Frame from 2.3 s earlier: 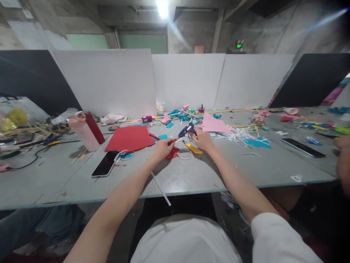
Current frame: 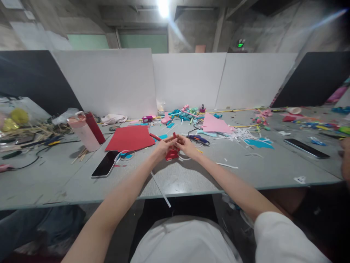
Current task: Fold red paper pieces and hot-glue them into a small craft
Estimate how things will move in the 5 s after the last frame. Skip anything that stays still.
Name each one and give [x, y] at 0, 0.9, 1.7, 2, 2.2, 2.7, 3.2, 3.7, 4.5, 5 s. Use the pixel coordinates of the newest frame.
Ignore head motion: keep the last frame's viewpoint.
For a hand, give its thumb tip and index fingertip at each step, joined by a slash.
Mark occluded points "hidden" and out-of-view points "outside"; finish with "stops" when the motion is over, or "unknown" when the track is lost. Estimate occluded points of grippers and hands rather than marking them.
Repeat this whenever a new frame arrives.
long red paper tube: [156, 137] [157, 138] [149, 141] stops
small folded red paper piece: [174, 137] [183, 134] [180, 133] [179, 134] [179, 135] [178, 137] [178, 139] [178, 142] [179, 144] [178, 145]
left hand: [178, 139]/[179, 137] [176, 149]/[177, 150] [173, 138]/[175, 134] [173, 139]/[175, 135] [174, 139]/[175, 135] [174, 140]/[175, 136] [175, 142]/[175, 138] [175, 144]/[176, 142] [173, 146]/[173, 146] [173, 147]/[173, 147]
right hand: [173, 142]/[172, 140] [182, 134]/[181, 135] [181, 135]/[182, 134] [180, 137]/[181, 136] [180, 137]/[180, 137] [180, 139]/[180, 139] [179, 141]/[179, 141] [178, 145]/[178, 145] [179, 149]/[174, 147] [181, 150]/[174, 148]

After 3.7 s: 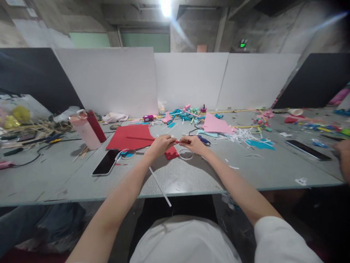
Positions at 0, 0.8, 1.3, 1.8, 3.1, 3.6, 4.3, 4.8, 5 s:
long red paper tube: [151, 140] [152, 140] [152, 141] [153, 142] [153, 144] [153, 146] stops
right hand: [179, 145]/[179, 145] [180, 148]/[175, 146] [182, 150]/[175, 148] [184, 149]/[176, 146] [184, 147]/[178, 145] [183, 146]/[179, 147] [189, 136]/[188, 135] [188, 133]/[186, 135] [183, 142]/[183, 138]

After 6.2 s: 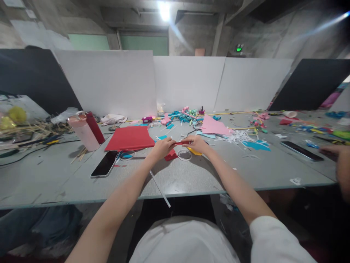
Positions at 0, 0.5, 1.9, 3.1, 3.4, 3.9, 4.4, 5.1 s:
dark blue hot glue gun: [203, 141] [203, 141] [203, 141] [198, 135] [202, 131] [196, 129] stops
right hand: [182, 145]/[180, 142] [183, 145]/[182, 143] [186, 135]/[186, 142] [198, 140]/[201, 138] [200, 137]/[206, 135] [194, 134]/[197, 132] [198, 134]/[198, 133] [197, 134]/[198, 133]

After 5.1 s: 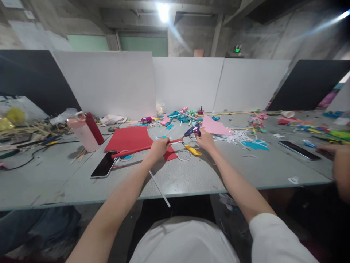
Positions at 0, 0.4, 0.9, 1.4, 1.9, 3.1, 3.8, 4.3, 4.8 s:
dark blue hot glue gun: [194, 130] [193, 130] [193, 132] [195, 137] [205, 139] stops
small folded red paper piece: [177, 141] [176, 140] [175, 137] [177, 134] [177, 137] [187, 128] [187, 128] [187, 129] [184, 133]
left hand: [170, 144]/[169, 143] [169, 144]/[168, 143] [170, 142]/[168, 141] [172, 139]/[172, 139] [174, 140]/[176, 139] [175, 139]/[176, 135] [174, 138]/[176, 134] [176, 139]/[177, 135] [177, 141]/[178, 138]
right hand: [197, 135]/[197, 133] [196, 135]/[196, 133] [196, 136]/[197, 135] [191, 141]/[194, 136] [178, 137]/[174, 141] [188, 131]/[185, 128] [192, 127]/[185, 126] [190, 128]/[185, 125] [185, 132]/[183, 127]

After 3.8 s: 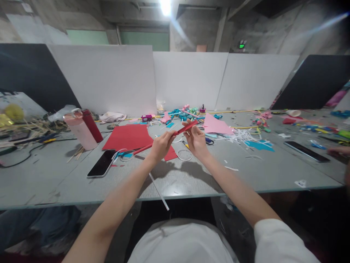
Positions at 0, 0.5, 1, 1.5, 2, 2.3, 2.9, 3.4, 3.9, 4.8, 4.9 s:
small folded red paper piece: [189, 126] [189, 128] [185, 132] [184, 133] [183, 135] [182, 136] [182, 136] [180, 139] stops
left hand: [175, 137]/[177, 133] [176, 139]/[178, 134] [177, 140]/[178, 137] [177, 140]/[178, 138] [177, 141]/[177, 139] [177, 142]/[175, 141] stops
right hand: [193, 126]/[186, 124] [191, 127]/[186, 123] [186, 131]/[184, 126] [185, 132]/[185, 129] [184, 134]/[183, 131] [182, 138]/[181, 135] [183, 136]/[181, 133] [184, 140]/[181, 139] stops

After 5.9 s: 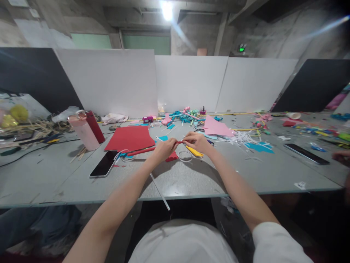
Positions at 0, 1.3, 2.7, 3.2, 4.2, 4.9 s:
dark blue hot glue gun: [211, 143] [211, 143] [211, 143] [211, 143] [199, 138] [203, 139]
long red paper tube: [153, 148] [153, 148] [152, 147] [152, 148] [141, 157] [142, 158]
small folded red paper piece: [180, 142] [181, 143] [182, 146] [181, 145] [169, 148] [171, 148]
left hand: [178, 145]/[176, 144] [177, 146]/[176, 146] [175, 148]/[176, 148] [173, 148]/[177, 146] [167, 145]/[165, 146] [170, 149]/[168, 151]
right hand: [184, 142]/[182, 143] [181, 143]/[183, 144] [181, 147]/[182, 149] [180, 145]/[181, 148] [205, 139]/[203, 141] [206, 143]/[209, 144]

